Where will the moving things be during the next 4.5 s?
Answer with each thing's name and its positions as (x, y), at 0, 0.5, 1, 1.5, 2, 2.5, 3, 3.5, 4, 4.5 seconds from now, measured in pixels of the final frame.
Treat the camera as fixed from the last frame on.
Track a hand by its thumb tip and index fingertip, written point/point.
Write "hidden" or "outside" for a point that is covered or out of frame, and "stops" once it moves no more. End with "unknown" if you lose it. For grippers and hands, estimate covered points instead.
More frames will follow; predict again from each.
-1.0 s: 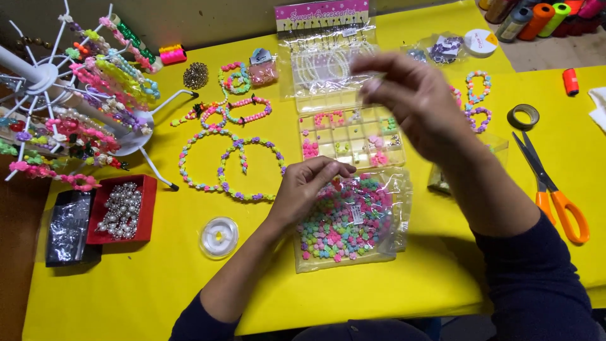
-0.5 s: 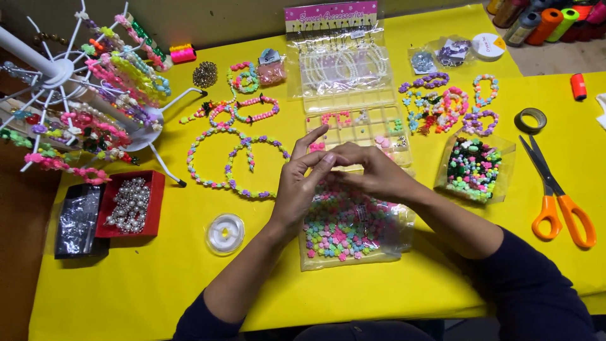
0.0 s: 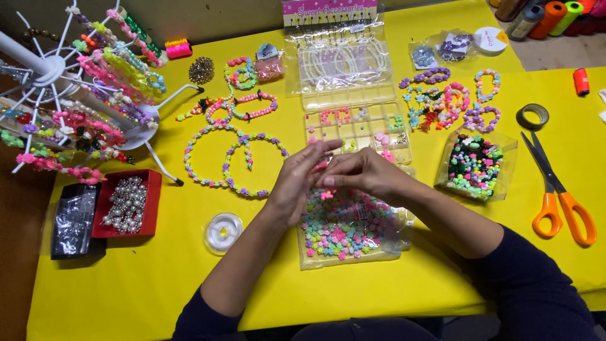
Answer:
small pink bead strand on clear thread: (326, 186) (332, 164) (332, 165) (336, 172) (341, 179) (341, 184) (341, 194) (334, 170) (334, 175) (333, 183)
left hand: (320, 141)/(344, 145) (323, 157)/(333, 154) (323, 159)/(329, 156) (329, 162)/(341, 166) (337, 171)/(345, 170) (336, 181)/(343, 178) (343, 187)/(349, 185) (330, 167)/(334, 164) (335, 169)/(340, 165) (333, 175)/(340, 172)
right hand: (323, 182)/(315, 182) (335, 156)/(325, 155) (338, 162)/(334, 153) (339, 170)/(336, 162) (338, 168)/(333, 160) (339, 171)/(334, 162) (413, 86)/(411, 81) (341, 157)/(340, 157) (335, 156)/(331, 153) (383, 104)/(377, 102)

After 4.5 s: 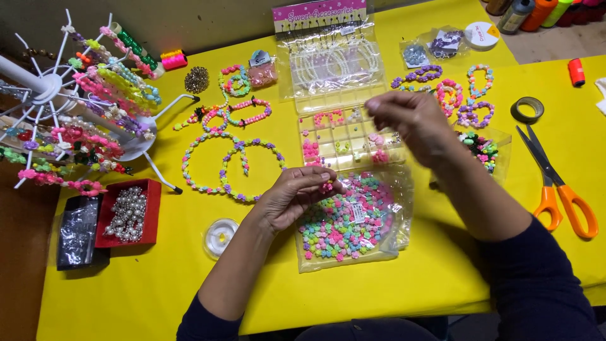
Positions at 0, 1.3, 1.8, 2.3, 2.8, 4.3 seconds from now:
small pink bead strand on clear thread: (328, 186) (331, 191) (333, 199) (333, 205) (335, 208) (321, 168)
left hand: (328, 178)/(335, 175) (331, 180)/(335, 181) (338, 185)/(340, 187) (343, 191)/(345, 194) (342, 197)/(345, 199) (342, 158)/(343, 161)
right hand: (373, 106)/(368, 104) (420, 87)/(414, 81) (462, 60)/(456, 59) (465, 61)/(459, 61) (436, 78)/(440, 68) (353, 148)/(353, 140)

